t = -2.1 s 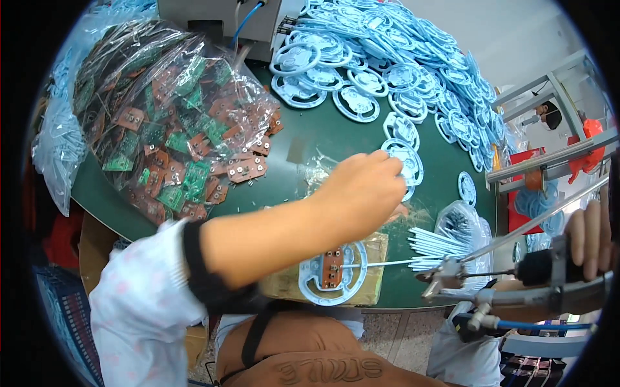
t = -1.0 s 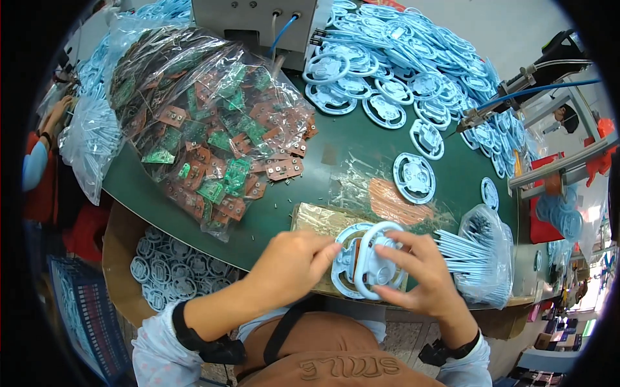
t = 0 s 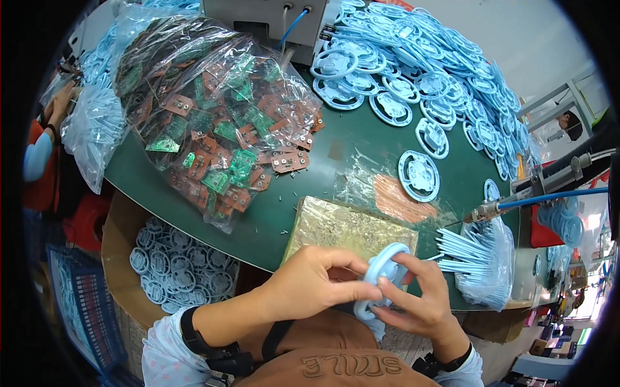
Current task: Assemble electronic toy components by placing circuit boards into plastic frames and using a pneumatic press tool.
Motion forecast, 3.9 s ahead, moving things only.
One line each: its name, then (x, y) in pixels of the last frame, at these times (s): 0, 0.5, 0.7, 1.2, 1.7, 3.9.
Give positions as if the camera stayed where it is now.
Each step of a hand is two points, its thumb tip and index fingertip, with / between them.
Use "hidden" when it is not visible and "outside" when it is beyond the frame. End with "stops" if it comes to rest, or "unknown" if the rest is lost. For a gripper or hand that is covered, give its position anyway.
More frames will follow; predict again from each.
pneumatic screwdriver with blue hose: (554, 181) (554, 181) (554, 181) (554, 181) (472, 264) (464, 319)
blue steering-wheel front cover: (386, 279) (373, 270) (377, 245) (364, 251) (357, 256) (354, 239)
blue wheel frame with circuit board and antenna: (374, 281) (374, 264) (379, 234) (365, 246) (357, 252) (356, 238)
left hand: (371, 291)/(367, 280) (356, 289)/(365, 251) (339, 252)/(361, 217) (332, 278)/(379, 228) (330, 285)/(370, 233) (359, 299)/(382, 261)
right hand: (379, 306)/(375, 282) (382, 286)/(392, 268) (386, 264)/(392, 243) (559, 151)/(565, 132) (605, 257)/(605, 128) unknown

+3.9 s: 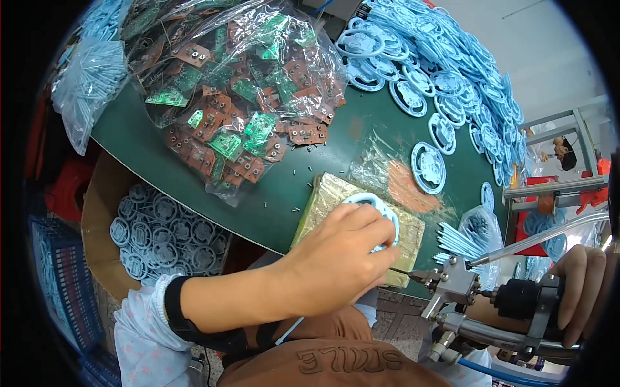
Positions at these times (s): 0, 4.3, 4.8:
pneumatic screwdriver with blue hose: (513, 302) (468, 233) (516, 243)
blue steering-wheel front cover: (370, 224) (357, 245) (352, 246)
blue wheel frame with circuit board and antenna: (370, 223) (358, 243) (353, 243)
left hand: (369, 286)/(398, 249) (340, 268)/(361, 194) (337, 268)/(356, 201)

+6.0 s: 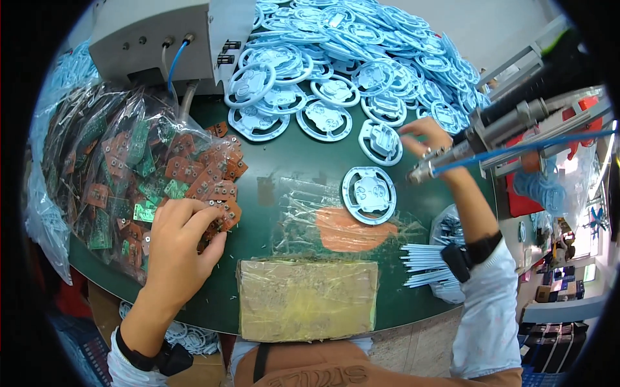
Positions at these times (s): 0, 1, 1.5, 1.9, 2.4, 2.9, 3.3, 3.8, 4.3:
blue wheel back frame: (381, 142) (381, 142) (311, 295) (305, 305) (308, 305) stops
brown circuit board: (223, 215) (267, 297) (318, 330) (310, 339) (307, 341) (316, 313) (318, 308) (313, 304) (313, 308)
left hand: (218, 236)/(218, 219) (258, 301)/(263, 293) (312, 333)/(315, 326) (303, 339)/(305, 333) (304, 343)/(306, 334) (305, 327)/(315, 316) (312, 329)/(318, 315) (315, 333)/(329, 306) (312, 336)/(332, 317)
right hand: (409, 141)/(410, 135) (403, 256)/(401, 248) (426, 264)/(427, 261) (370, 309)/(371, 305) (364, 313)/(363, 309) stops

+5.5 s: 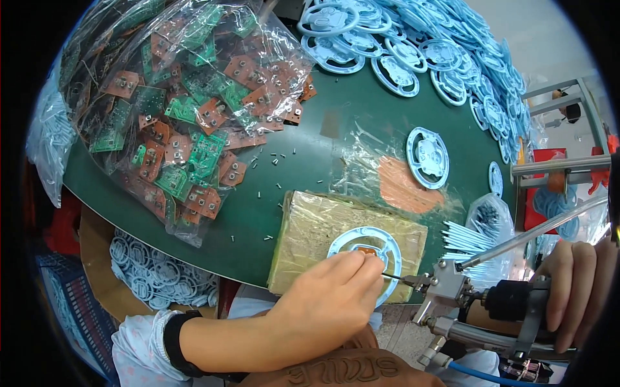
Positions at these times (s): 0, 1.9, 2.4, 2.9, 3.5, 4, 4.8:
pneumatic screwdriver with blue hose: (509, 305) hidden hidden (505, 371) (477, 333) outside (577, 309)
blue wheel back frame: (364, 265) (364, 272) (361, 271) (367, 254) (366, 252) (369, 255) (366, 268)
brown circuit board: (366, 256) (364, 273) (361, 271) (367, 254) (365, 251) (369, 254) (366, 267)
left hand: (357, 303)/(373, 279) (343, 323)/(352, 286) (343, 321)/(354, 283) (350, 302)/(361, 260) (348, 299)/(358, 256) (350, 300)/(361, 259) (400, 206)/(406, 174)

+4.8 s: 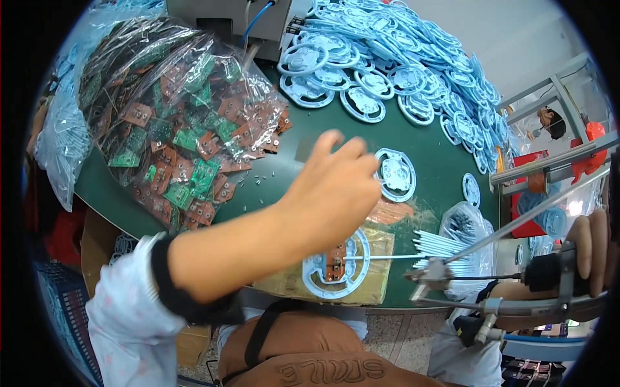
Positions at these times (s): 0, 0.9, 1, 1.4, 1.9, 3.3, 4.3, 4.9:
pneumatic screwdriver with blue hose: (533, 278) (536, 132) stops
blue wheel back frame: (335, 262) (335, 262) (335, 262) (335, 256) (346, 274) (329, 248) (332, 237) (309, 256)
thin blue antenna rod: (389, 257) hidden hidden hidden hidden (459, 206) (450, 182) (316, 353)
blue steering-wheel front cover: (394, 175) (392, 247) (393, 260) (370, 255) (359, 272) (329, 255) (332, 245) (309, 261)
left hand: (364, 216)/(366, 188) (388, 256)/(391, 229) (385, 268)/(392, 239) (310, 249)/(305, 245) (334, 273)/(348, 255) (319, 280)/(316, 237) (316, 267)/(320, 224) (312, 306)/(334, 236)

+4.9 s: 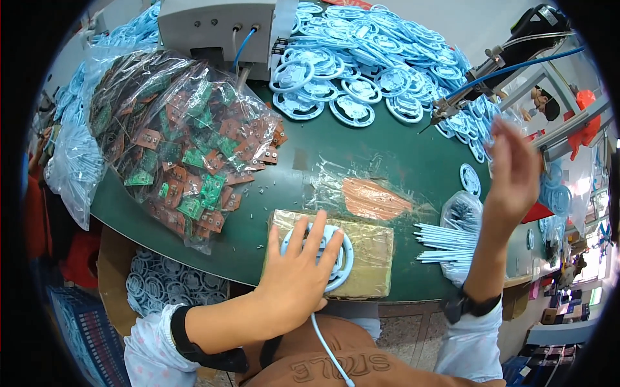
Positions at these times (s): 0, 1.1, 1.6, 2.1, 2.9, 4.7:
pneumatic screwdriver with blue hose: (494, 73) (351, 261) (442, 277) (380, 274) (361, 323) (424, 238)
blue wheel back frame: (318, 257) (334, 250) stops
blue steering-wheel front cover: (318, 261) (336, 254) (334, 252) (337, 255) (335, 255) (333, 251)
left hand: (323, 304)/(338, 235) (324, 286)/(345, 226) (327, 290)/(347, 226) (324, 290)/(347, 232) (319, 282)/(349, 228) (332, 278)/(359, 252)
right hand: (497, 142)/(501, 126) (518, 276)/(543, 87) unknown

